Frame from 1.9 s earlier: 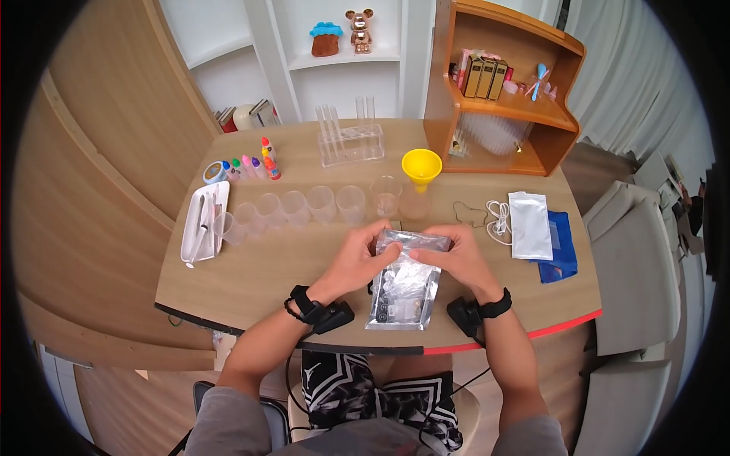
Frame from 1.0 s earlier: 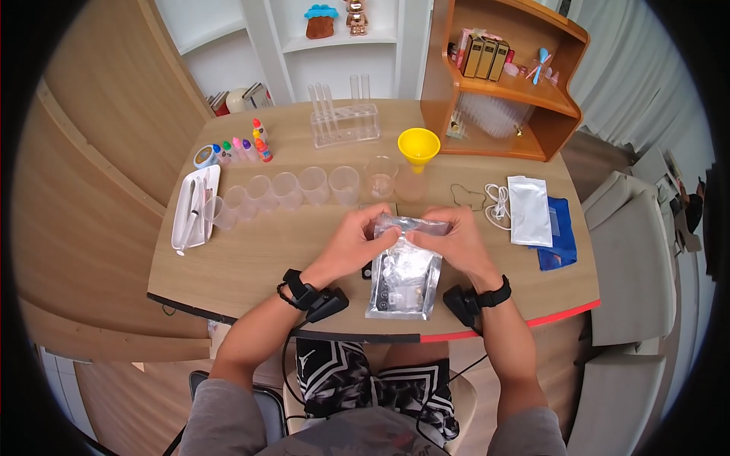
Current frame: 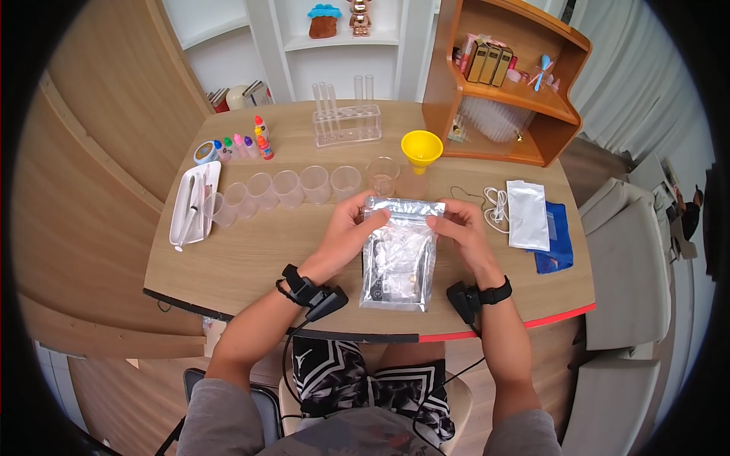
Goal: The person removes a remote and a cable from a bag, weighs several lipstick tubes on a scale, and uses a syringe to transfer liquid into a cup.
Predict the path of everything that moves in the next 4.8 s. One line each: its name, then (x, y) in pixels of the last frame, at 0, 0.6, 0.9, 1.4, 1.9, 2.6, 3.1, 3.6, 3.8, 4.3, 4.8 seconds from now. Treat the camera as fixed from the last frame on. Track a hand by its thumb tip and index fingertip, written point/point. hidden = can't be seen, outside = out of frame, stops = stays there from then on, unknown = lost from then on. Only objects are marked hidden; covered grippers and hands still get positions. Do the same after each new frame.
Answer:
silver foil zip bag: (399, 254) (399, 258) (399, 259) (413, 261) (553, 178) (533, 136) (508, 129) stops
white zip pouch: (527, 214) (527, 214) (527, 214) (527, 214) (527, 214) (527, 214) (527, 214) (527, 219) (526, 221) (531, 215) (385, 285)
left hand: (389, 210)/(389, 214) (392, 218)/(390, 219) (392, 216)/(389, 219) (397, 221)/(395, 220) (392, 222)/(390, 230) (394, 226)/(388, 233) (394, 228)/(389, 234) (391, 226)/(386, 230) (388, 226)/(385, 228) (389, 228)/(389, 227) (397, 239)/(409, 226)
right hand: (427, 220)/(426, 221) (422, 223)/(422, 223) (421, 223)/(423, 225) (424, 224)/(427, 229) (593, 185)/(578, 184) (558, 146)/(552, 146) (549, 154)/(544, 149) (536, 209)/(547, 192) (537, 207)/(548, 190) (556, 199)/(552, 195) (436, 237)/(432, 234)

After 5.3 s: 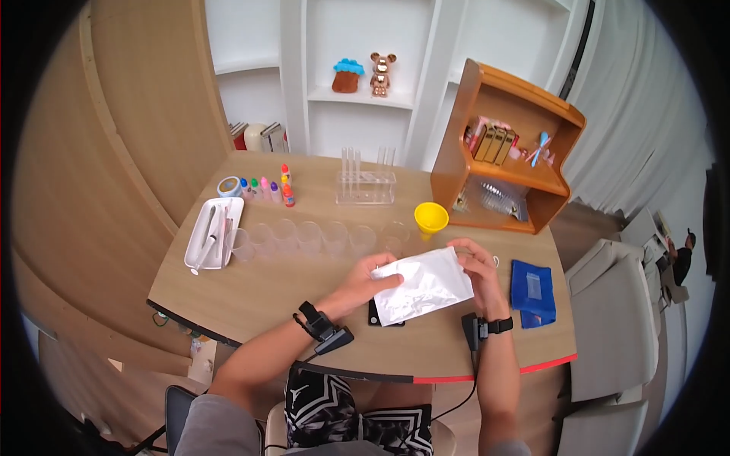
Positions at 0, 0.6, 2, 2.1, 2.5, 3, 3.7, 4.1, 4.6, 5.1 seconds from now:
white zip pouch: (421, 286) (432, 291) (412, 309) (412, 314) (412, 313) (419, 310) (418, 313) (414, 316) (406, 320) (407, 312)
left hand: (404, 278)/(402, 275) (406, 284)/(406, 279) (411, 301)/(416, 297) (411, 303)/(417, 297) (409, 301)/(412, 298) (408, 294)/(412, 299) (406, 298)/(413, 299) (408, 301)/(412, 303) (411, 309)/(412, 304) (411, 297)/(415, 299)
right hand: (462, 257)/(450, 245) (459, 275)/(449, 245) (446, 286)/(438, 287) (444, 287)/(439, 290) (431, 288)/(436, 299) (440, 272)/(432, 283) (439, 280)/(430, 284) (428, 297)/(416, 298) (418, 306)/(411, 306) (432, 278)/(430, 289)

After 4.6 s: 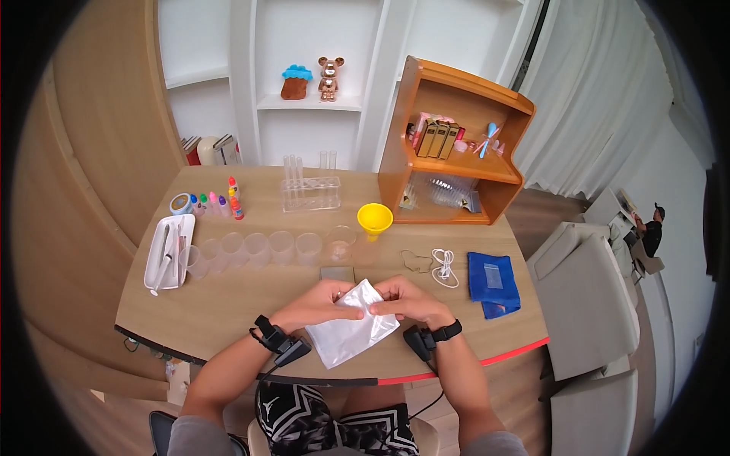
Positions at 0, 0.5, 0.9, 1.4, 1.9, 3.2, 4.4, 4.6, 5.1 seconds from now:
white zip pouch: (351, 325) (351, 317) (350, 318) (352, 335) (340, 333) (349, 314) (334, 312) (335, 312) (341, 308)
thin black wire tie: (415, 261) (415, 261) (415, 261) (415, 261) (415, 261) (405, 272) (400, 279) (399, 280) (404, 271)
left hand: (363, 312)/(365, 307) (361, 300)/(367, 301) (361, 300)/(367, 302) (365, 316)/(371, 316) (354, 294)/(388, 324) (353, 322)/(379, 284) (328, 275)/(380, 281) (329, 277)/(379, 281) (345, 299)/(374, 278)
right hand: (369, 309)/(364, 309) (381, 280)/(381, 290) (377, 298)/(374, 294) (377, 316)/(364, 309) (375, 318)/(360, 312) (403, 287)/(402, 264) (416, 273)/(404, 262) (413, 277)/(400, 264) (420, 270)/(421, 254)

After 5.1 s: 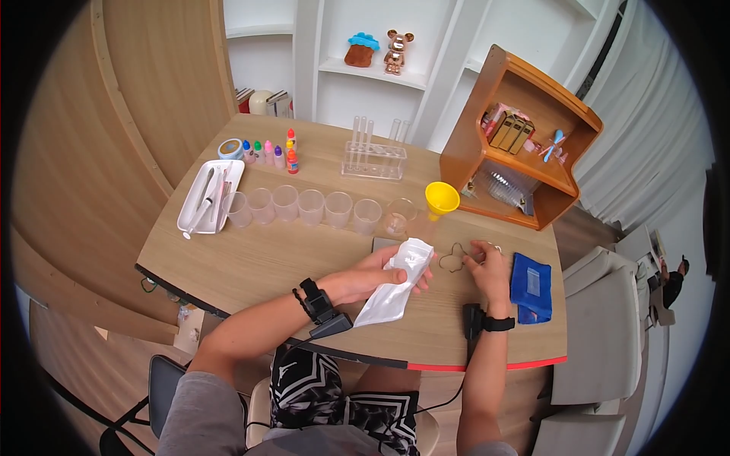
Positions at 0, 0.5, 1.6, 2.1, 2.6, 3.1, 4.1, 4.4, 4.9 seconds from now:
white zip pouch: (396, 283) (399, 284) (395, 300) (394, 304) (392, 303) (401, 279) (393, 297) (389, 309) (385, 315)
thin black wire tie: (454, 258) (454, 268) (455, 255) (440, 275) (418, 281) (391, 300) (382, 311) (373, 319) (369, 323)
coiled white cable: (496, 250) (496, 250) (496, 250) (496, 250) (496, 250) (496, 250) (468, 256) (455, 272) (435, 290)
left hand: (408, 274)/(433, 258) (413, 290)/(433, 255) (418, 293)/(439, 285) (420, 298)/(441, 293) (418, 295)/(434, 297) (411, 278)/(438, 253) (404, 248)/(436, 275) (408, 256)/(435, 299) (415, 272)/(433, 314)
right hand: (469, 260)/(474, 244) (462, 265)/(461, 250) (482, 250)/(478, 247) (458, 269)/(457, 266) (438, 279)/(433, 270) (485, 247)/(485, 237) (470, 255)/(470, 240) (457, 274)/(456, 260) (435, 299)/(426, 280)

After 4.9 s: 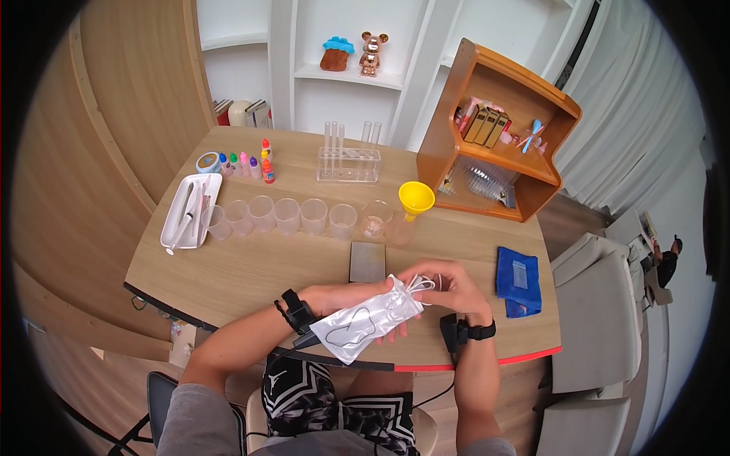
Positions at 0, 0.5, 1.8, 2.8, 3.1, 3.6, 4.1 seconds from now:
white zip pouch: (365, 319) (367, 316) (366, 318) (364, 326) (365, 332) (374, 313) (382, 294)
thin black wire tie: (350, 328) (353, 327) (347, 333) (342, 340) (343, 346) (355, 337) (372, 317)
coiled white cable: (411, 292) (407, 289) (380, 310) (372, 327) (370, 334) (377, 317) (357, 312)
left hand: (391, 275)/(416, 315) (387, 266)/(419, 304) (388, 265)/(415, 306) (394, 282)/(407, 326) (399, 289)/(409, 330) (393, 272)/(418, 300) (392, 271)/(417, 271)
right hand: (415, 300)/(404, 281) (421, 272)/(417, 262) (405, 296)/(398, 287) (394, 322)/(381, 314) (395, 331)/(380, 328) (433, 260)/(427, 252) (515, 271)/(524, 260)

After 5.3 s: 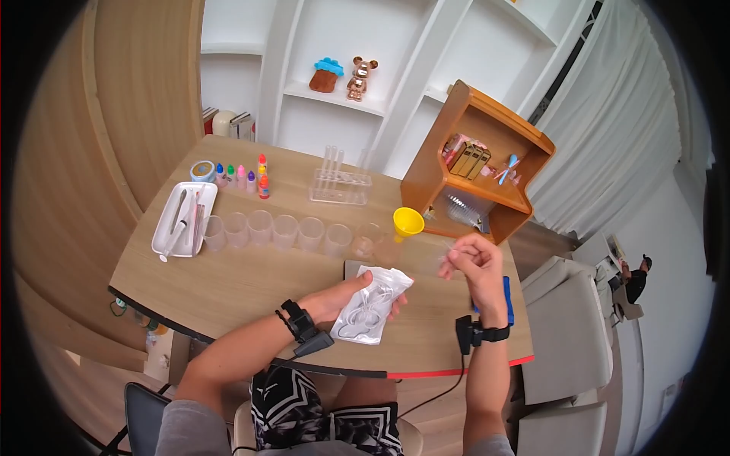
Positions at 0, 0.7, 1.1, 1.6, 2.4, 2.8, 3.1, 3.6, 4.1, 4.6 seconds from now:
white zip pouch: (371, 304) (373, 306) (374, 313) (371, 330) (371, 308) (371, 306) (369, 308) (374, 307) (378, 305) (382, 306)
coiled white cable: (367, 313) (370, 312) (371, 319) (364, 340) (368, 321) (368, 317) (366, 321) (371, 319) (377, 318) (380, 317)
small clear plastic sleeve: (448, 258) (403, 266) (397, 288) (395, 287) (391, 285) hidden hidden hidden hidden hidden
left hand: (366, 270)/(404, 284) (371, 267)/(404, 294) (374, 274)/(402, 300) (382, 285)/(401, 312) (369, 258)/(397, 285) (367, 257)/(396, 284) (369, 260)/(396, 286) (374, 261)/(399, 283) (375, 268)/(393, 280) (374, 268)/(384, 271)
right hand: (452, 252)/(453, 250) (409, 269)/(411, 264) (402, 289)/(401, 287) (398, 319)/(386, 316) (400, 284)/(386, 286) (400, 277)/(385, 275) (396, 279)/(380, 285) (392, 280)/(382, 280) (392, 278)/(395, 273) (395, 278)/(400, 276)

